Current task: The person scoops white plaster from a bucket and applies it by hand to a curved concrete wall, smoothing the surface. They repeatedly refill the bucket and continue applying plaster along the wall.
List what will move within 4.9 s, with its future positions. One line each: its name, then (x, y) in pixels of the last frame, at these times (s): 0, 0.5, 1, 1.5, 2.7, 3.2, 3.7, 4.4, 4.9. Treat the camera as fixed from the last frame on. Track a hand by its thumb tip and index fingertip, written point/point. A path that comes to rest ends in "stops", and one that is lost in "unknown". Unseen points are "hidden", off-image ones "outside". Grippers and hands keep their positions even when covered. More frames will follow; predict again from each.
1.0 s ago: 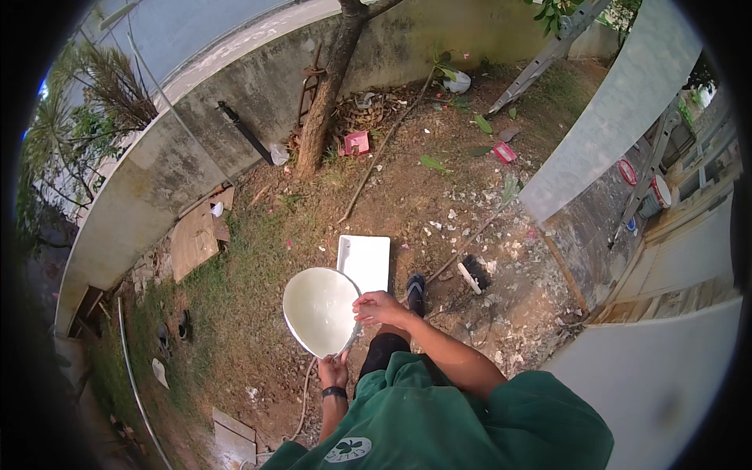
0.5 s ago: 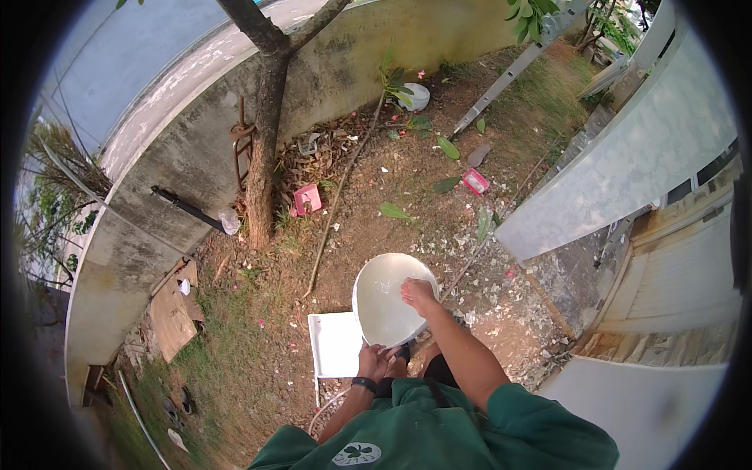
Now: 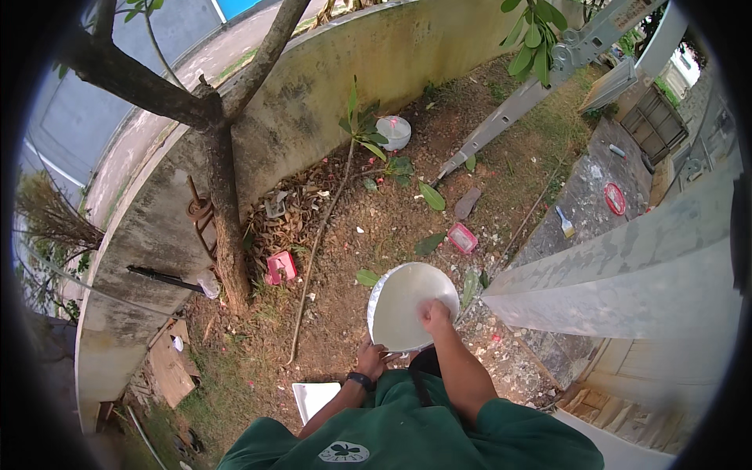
white plastic bucket of liquid: (411, 307) (424, 216) (414, 174) (427, 153) (430, 111) (428, 107) (430, 103) (441, 102) (448, 92)
left hand: (385, 350)/(382, 330) (403, 245)/(398, 229) (397, 197)/(392, 190) (420, 169)/(413, 167) (416, 118)/(413, 118) (417, 113)/(412, 114) (417, 108)/(414, 109) (427, 106)/(424, 107) (439, 97)/(436, 99)
right hand: (431, 301)/(428, 298) (443, 114)/(429, 117) (434, 177)/(430, 181) (444, 86)/(437, 91) (442, 99)/(441, 103) (440, 36)/(432, 37) (438, 101)/(432, 106) (447, 107)/(445, 113) (462, 42)/(457, 47)

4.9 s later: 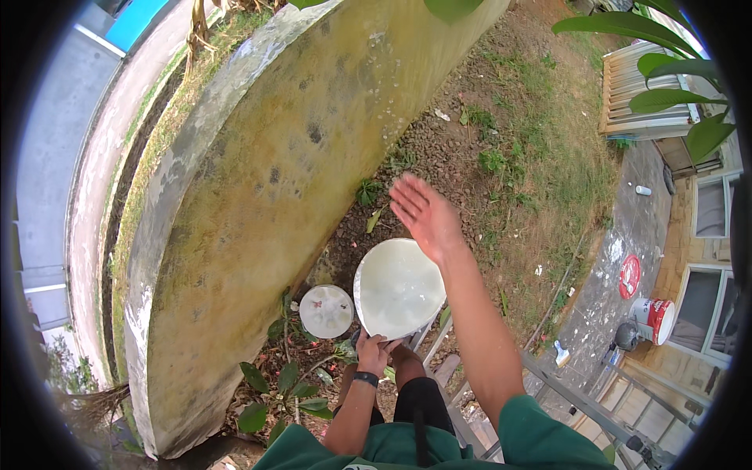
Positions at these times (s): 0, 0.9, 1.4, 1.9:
white plastic bucket of liquid: (399, 288) (391, 279) (380, 238) (370, 238)
left hand: (382, 338)/(377, 320) (383, 322)/(378, 303) (366, 287)/(355, 267) (379, 282)/(366, 262)
right hand: (423, 185)/(407, 183) (373, 14)/(380, 24) (391, 206)/(389, 214) (359, 23)/(381, 28)

